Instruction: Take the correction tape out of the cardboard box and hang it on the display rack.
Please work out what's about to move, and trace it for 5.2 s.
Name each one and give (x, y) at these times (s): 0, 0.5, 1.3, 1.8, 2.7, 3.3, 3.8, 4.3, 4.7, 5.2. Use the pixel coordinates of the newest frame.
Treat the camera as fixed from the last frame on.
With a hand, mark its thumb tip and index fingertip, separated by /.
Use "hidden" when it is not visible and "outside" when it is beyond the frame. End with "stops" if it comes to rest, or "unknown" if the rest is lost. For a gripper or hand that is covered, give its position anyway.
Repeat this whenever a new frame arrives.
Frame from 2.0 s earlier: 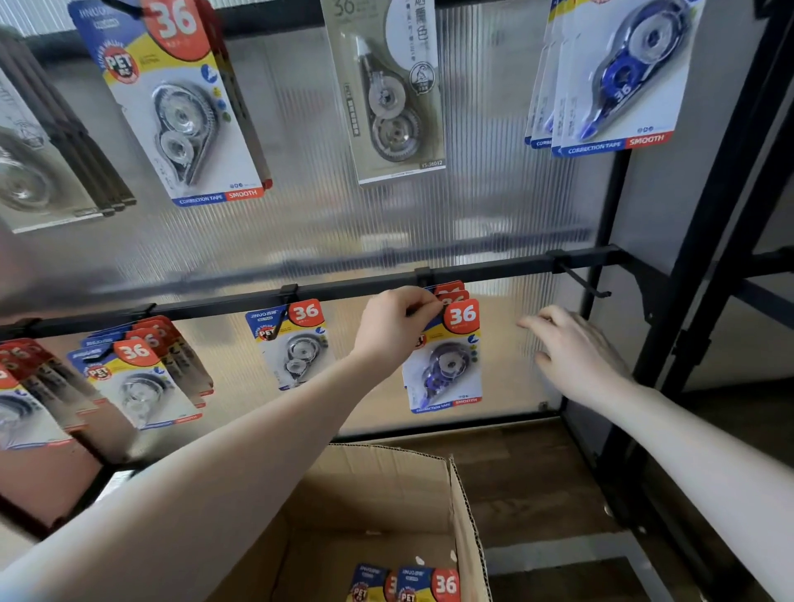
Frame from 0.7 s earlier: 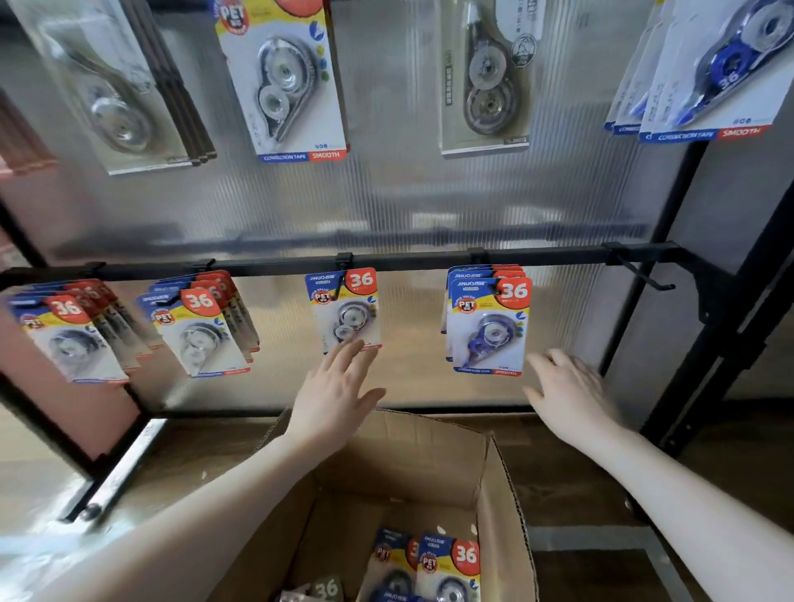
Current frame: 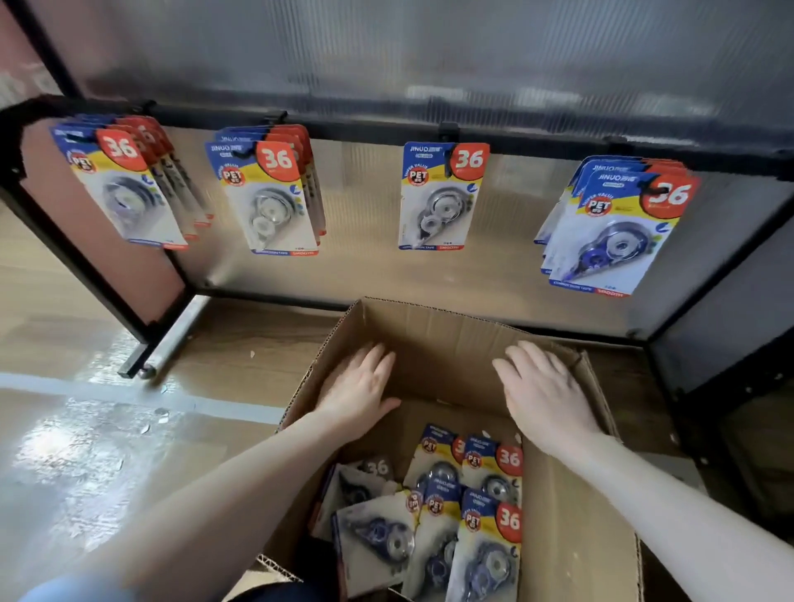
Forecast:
blue correction tape pack: (486, 555) (486, 555) (494, 542) (502, 464) (523, 453) (539, 398) (675, 340) outside outside outside
blue correction tape pack: (351, 494) (351, 494) (350, 500) (369, 477) (389, 440) (430, 387) (548, 311) (714, 273) (778, 303) (780, 315)
left hand: (400, 391)/(394, 343) (380, 474)/(368, 450) (347, 477)/(373, 445) (359, 439)/(370, 419) (369, 442)/(367, 416) (388, 407)/(390, 388) (496, 360)/(477, 344) (644, 340)/(613, 329) (701, 368)/(677, 351) (709, 368)/(686, 355)
right hand: (530, 411)/(511, 380) (497, 457)/(481, 437) (491, 501)/(495, 491) (500, 415)/(512, 420) (518, 410)/(531, 414) (543, 346)/(551, 357) (681, 286)/(693, 304) outside outside outside

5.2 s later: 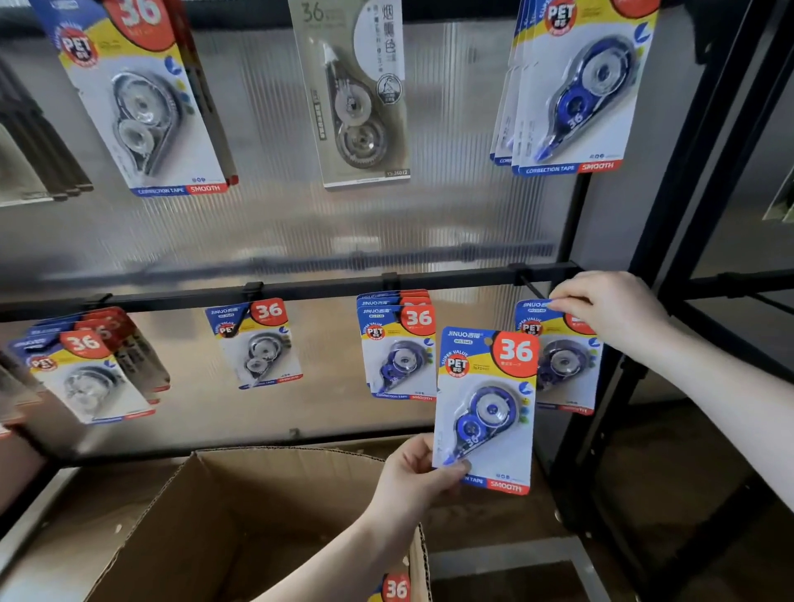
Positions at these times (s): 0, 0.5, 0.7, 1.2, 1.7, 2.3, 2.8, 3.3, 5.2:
blue correction tape pack: (562, 357) (558, 351) (558, 344) (501, 328) stops
blue correction tape pack: (485, 411) (496, 412) (501, 409) (506, 394) (525, 398) (555, 347) (562, 361) (532, 336) hidden
left hand: (468, 463)/(461, 452) (489, 469)/(470, 454) (491, 466)/(472, 447) (484, 446)/(476, 436) (481, 461)/(471, 450) (377, 507)/(373, 476) (367, 508)/(362, 475) (361, 511)/(355, 472) outside/(259, 589)
right hand: (549, 297)/(549, 305) (544, 294)/(542, 304) (533, 287)/(533, 294) (530, 281)/(526, 289) (534, 338)/(537, 340) (563, 299)/(555, 297) (564, 296)/(552, 294) (565, 294)/(536, 288) outside

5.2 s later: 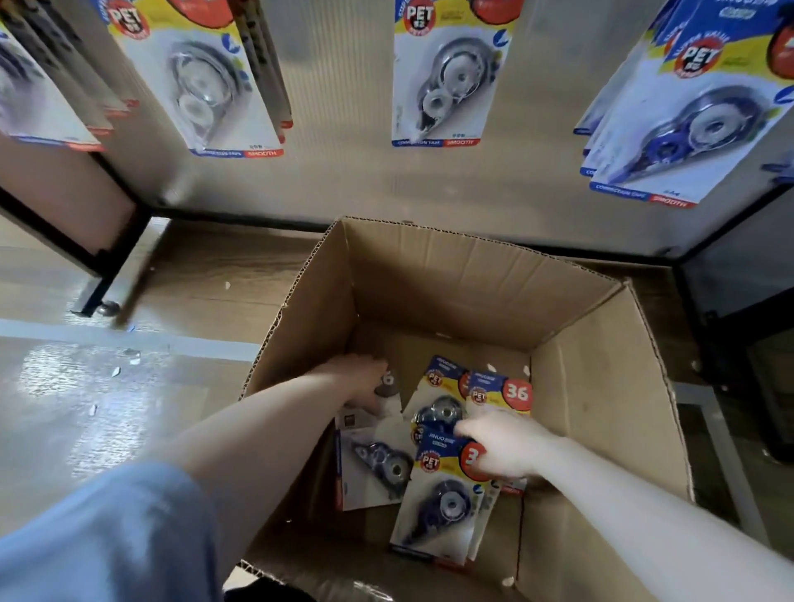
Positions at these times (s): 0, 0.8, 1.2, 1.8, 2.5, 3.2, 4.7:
blue correction tape pack: (444, 499) (517, 353) (611, 286) outside outside outside outside
blue correction tape pack: (370, 403) (378, 374) (458, 289) (532, 250) (619, 252) (610, 255) (553, 208)
left hand: (382, 410)/(382, 366) (391, 340)/(393, 335) (485, 222)/(472, 224) (645, 165)/(622, 172) (772, 118)/outside (700, 129)/(720, 169) (683, 75)/(655, 78)
right hand: (470, 450)/(454, 434) (537, 313)/(545, 325) (699, 228)/(717, 243) outside outside outside outside

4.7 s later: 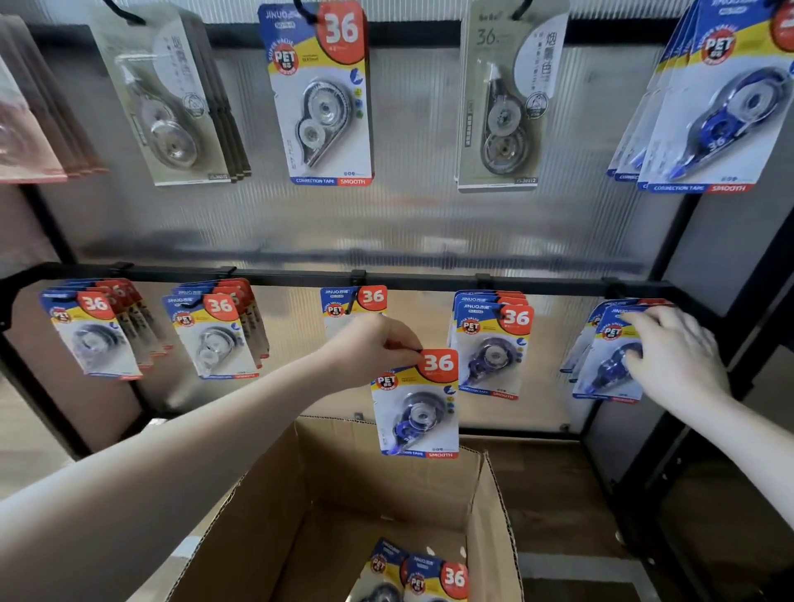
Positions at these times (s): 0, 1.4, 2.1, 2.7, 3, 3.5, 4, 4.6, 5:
blue correction tape pack: (417, 405) (496, 366) (490, 350) stops
purple correction tape pack: outside outside outside outside outside outside outside outside (321, 564)
purple correction tape pack: outside outside outside outside outside outside outside outside (389, 558)
left hand: (422, 351)/(422, 348) (504, 304)/(508, 304) (480, 305)/(482, 293) (343, 430)/(342, 404) (334, 512)/(332, 472) outside outside outside (328, 550)/(319, 546)
right hand: (639, 354)/(633, 317) (599, 397)/(585, 365) (568, 405)/(555, 372) (445, 430)/(437, 403) (430, 508)/(416, 489) outside outside (438, 597)/(443, 587) (422, 531)/(431, 529)

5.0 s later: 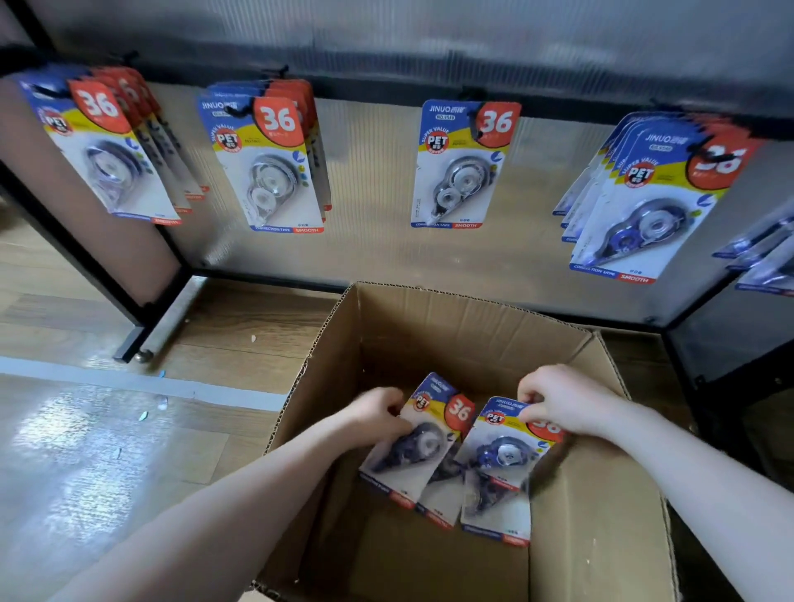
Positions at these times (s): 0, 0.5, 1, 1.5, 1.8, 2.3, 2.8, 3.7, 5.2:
purple correction tape pack: (418, 441) (408, 320) (340, 293) (222, 297) (184, 270) outside (19, 146) (21, 163) outside
purple correction tape pack: (509, 447) (546, 332) (471, 264) (308, 285) (277, 266) (63, 245) (60, 233) (22, 218) outside
left hand: (410, 422)/(401, 418) (391, 312)/(387, 302) (326, 285)/(315, 294) (223, 293)/(220, 292) (191, 269)/(191, 273) (35, 187)/(40, 191) (36, 145)/(48, 153) (38, 131)/(39, 162) (4, 78)/(23, 70)
right hand: (517, 415)/(532, 416) (546, 285)/(555, 298) (501, 235)/(501, 244) (406, 225)/(405, 230) (405, 222)/(399, 227) (261, 206)/(257, 211) (252, 204)/(256, 209) (242, 210)/(230, 210) (227, 214)/(211, 213)

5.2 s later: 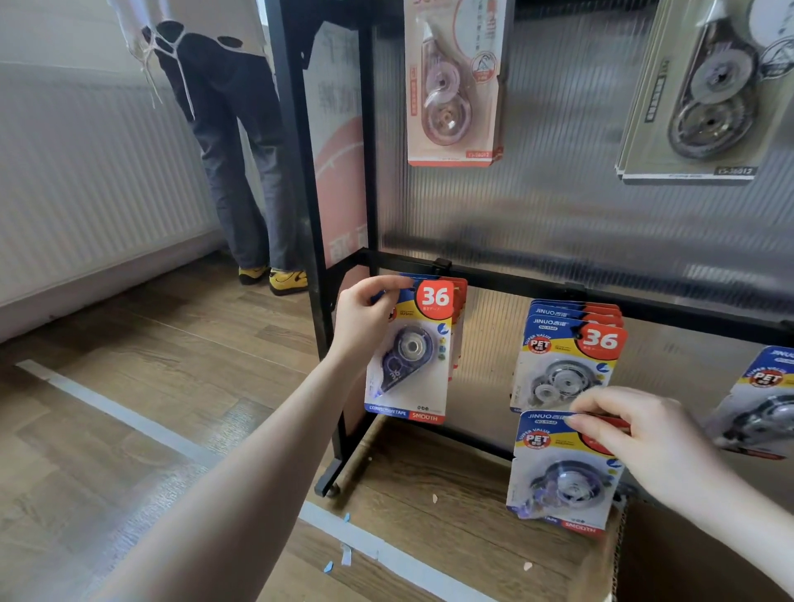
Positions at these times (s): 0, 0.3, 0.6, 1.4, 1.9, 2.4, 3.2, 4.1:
purple correction tape pack: (412, 351) (411, 357) (419, 348) (401, 332) (401, 332) hidden hidden hidden
purple correction tape pack: (564, 474) (550, 468) (546, 468) (496, 430) (444, 369) (412, 341) (418, 343) (416, 349)
left hand: (394, 285)/(407, 280) (413, 285)/(399, 284) (405, 289)/(406, 284) (396, 299)/(394, 270) (349, 359)/(349, 327) (321, 379)/(320, 347) (335, 404)/(335, 370) (397, 412)/(390, 370)
right hand: (566, 424)/(567, 427) (546, 418)/(550, 421) (541, 418)/(545, 418) (483, 373)/(487, 377) (428, 312)/(432, 316) (393, 283)/(402, 281) (414, 283)/(412, 272) (514, 373)/(511, 343)

